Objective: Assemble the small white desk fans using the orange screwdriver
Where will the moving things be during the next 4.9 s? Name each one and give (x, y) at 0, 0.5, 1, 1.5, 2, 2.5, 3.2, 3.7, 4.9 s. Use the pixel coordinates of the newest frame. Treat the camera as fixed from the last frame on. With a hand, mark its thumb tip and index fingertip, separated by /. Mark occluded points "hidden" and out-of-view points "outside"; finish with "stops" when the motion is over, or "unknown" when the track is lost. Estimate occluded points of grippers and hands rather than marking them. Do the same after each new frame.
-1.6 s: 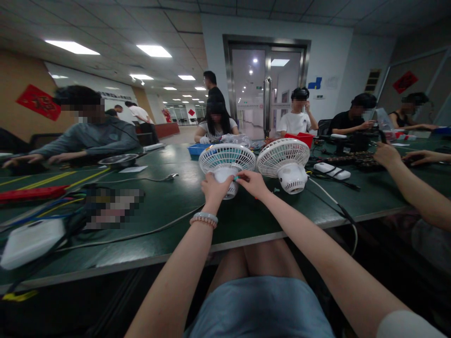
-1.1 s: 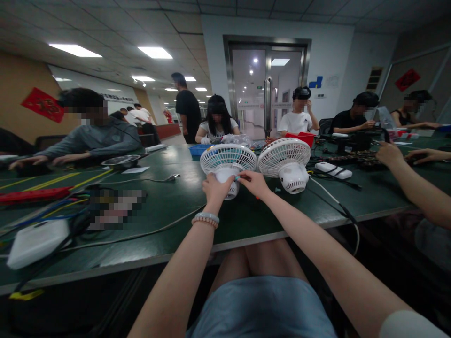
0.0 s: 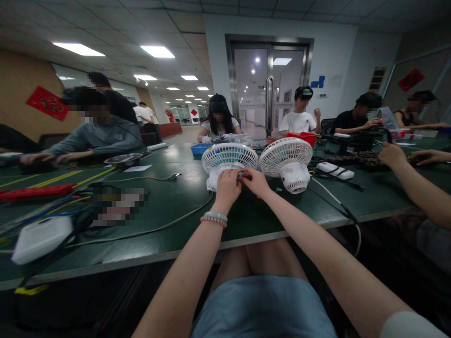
right hand: (241, 178)/(239, 172) (254, 192)/(253, 189) (256, 192)/(253, 193) (252, 188)/(252, 188) (245, 178)/(244, 178) (244, 176)/(242, 176) (244, 178)/(242, 178) (244, 178)/(242, 179) (262, 189)/(265, 183)

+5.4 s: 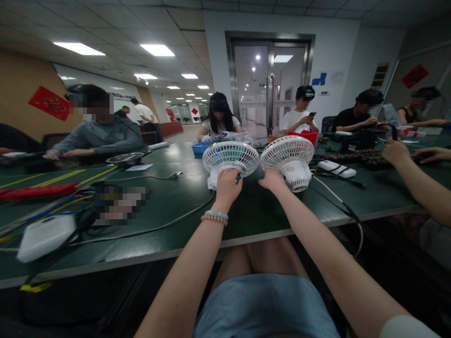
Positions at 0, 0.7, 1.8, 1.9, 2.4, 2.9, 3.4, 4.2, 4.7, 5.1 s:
orange and black screwdriver: (267, 182) (268, 165) stops
right hand: (261, 181)/(264, 177) (278, 153)/(280, 150) (277, 154)/(280, 152) (277, 154)/(280, 152) (277, 155)/(280, 153) (281, 155)/(278, 155) (280, 152)/(277, 153) (283, 155)/(277, 152) (280, 156)/(277, 147) (281, 157)/(277, 147)

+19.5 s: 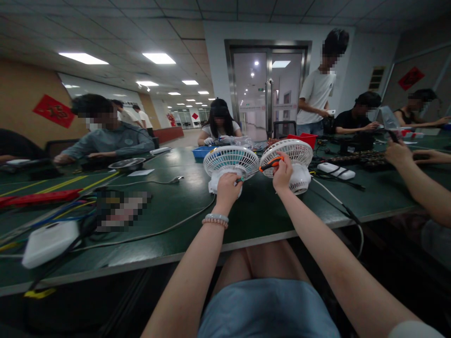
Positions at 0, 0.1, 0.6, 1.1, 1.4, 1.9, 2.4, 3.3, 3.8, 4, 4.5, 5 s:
orange and black screwdriver: (267, 167) (267, 166) (266, 165) (266, 166) (267, 166) (267, 166) (267, 168) (266, 178) (263, 183) (263, 182) (259, 186) (260, 193)

